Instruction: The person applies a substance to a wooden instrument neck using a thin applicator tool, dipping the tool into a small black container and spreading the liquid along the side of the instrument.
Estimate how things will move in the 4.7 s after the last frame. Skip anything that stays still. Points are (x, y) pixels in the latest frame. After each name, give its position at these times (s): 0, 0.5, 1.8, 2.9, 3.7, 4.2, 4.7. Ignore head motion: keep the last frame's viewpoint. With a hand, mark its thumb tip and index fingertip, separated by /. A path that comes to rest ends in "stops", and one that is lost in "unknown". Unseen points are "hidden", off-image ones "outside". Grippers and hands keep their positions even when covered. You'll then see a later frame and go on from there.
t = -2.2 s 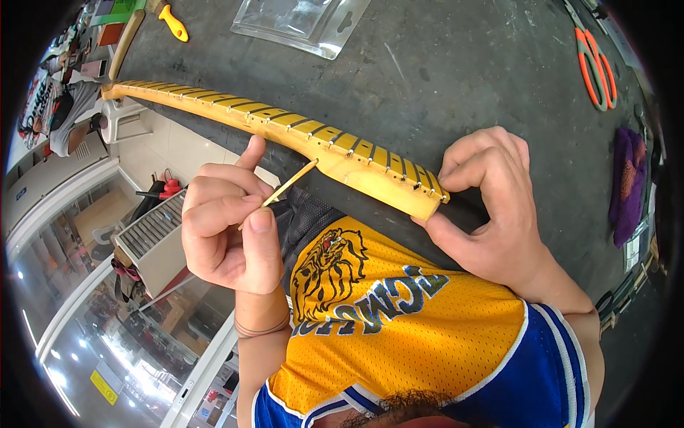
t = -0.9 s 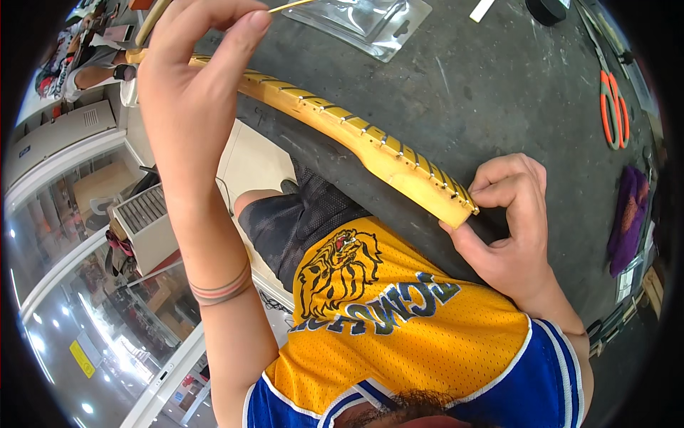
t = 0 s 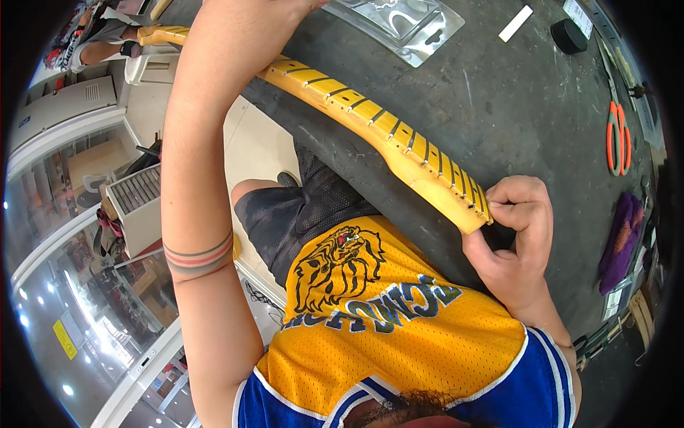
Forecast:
thin wooden applicator stick: (334, 1) (304, 8) (393, 188) (393, 188) (391, 188) (391, 186) (344, 154)
left hand: outside (287, 17)/(275, 15) (366, 201)/(356, 212) (367, 199)/(356, 211) (369, 201)/(364, 206) (368, 198)/(367, 205) (323, 160)/(316, 168)

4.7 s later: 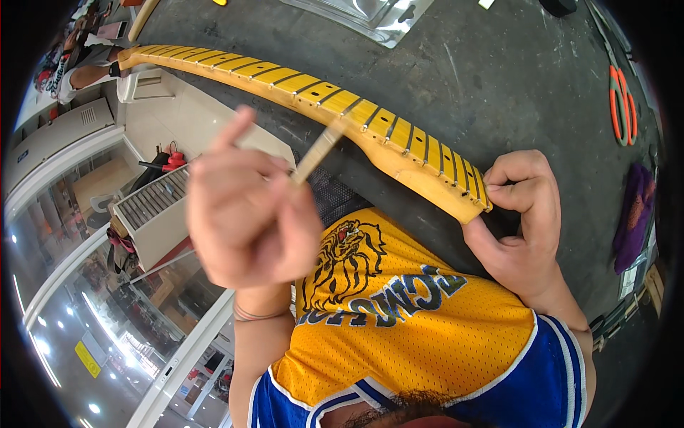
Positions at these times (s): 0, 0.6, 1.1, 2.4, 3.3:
thin wooden applicator stick: (317, 152) outside outside (381, 179) (383, 178)
left hand: (297, 161)/(290, 171) outside outside (355, 191)/(351, 198) (360, 193)/(350, 207)

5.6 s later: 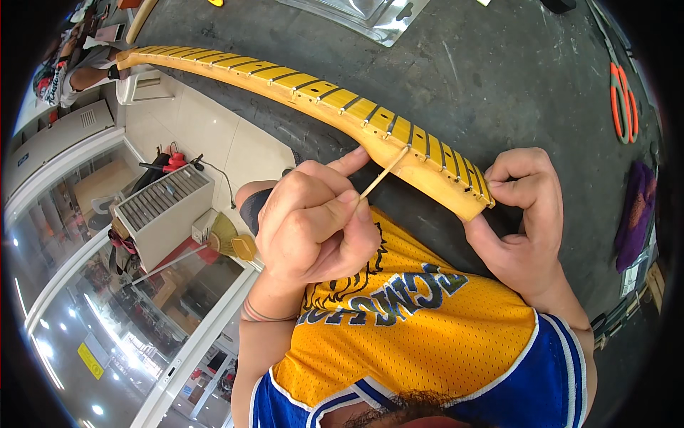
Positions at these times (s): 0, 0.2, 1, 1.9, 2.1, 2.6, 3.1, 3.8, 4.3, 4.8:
yellow wooden guitar neck: (312, 96) (312, 97) (312, 98) (316, 96) (320, 94) (326, 98) (315, 92) stops
thin wooden applicator stick: (384, 173) (379, 178) (266, 61) hidden hidden (303, 71) (381, 168) (385, 164) (384, 167) (389, 162)
left hand: (363, 190)/(351, 203) (362, 194)/(345, 203) (221, 103)/(225, 99) outside outside (241, 91)/(237, 75) (349, 180)/(341, 189) (361, 177)/(352, 191) (355, 182)/(348, 190) (364, 177)/(356, 190)

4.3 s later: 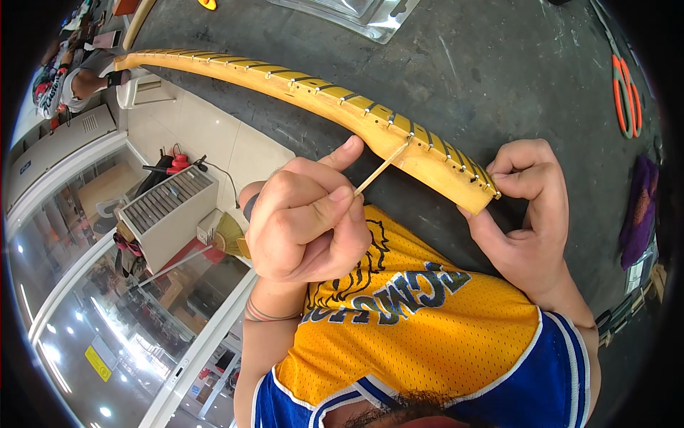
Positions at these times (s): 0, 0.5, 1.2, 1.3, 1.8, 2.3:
yellow wooden guitar neck: (312, 97) (311, 95) (310, 94) (307, 94) (314, 90) (310, 84)
thin wooden applicator stick: (382, 168) (387, 162) (348, 152) (315, 105) hidden hidden
left hand: (353, 184)/(345, 192) (363, 178)/(354, 192) (328, 168)/(317, 167) (273, 132)/(268, 121) outside outside

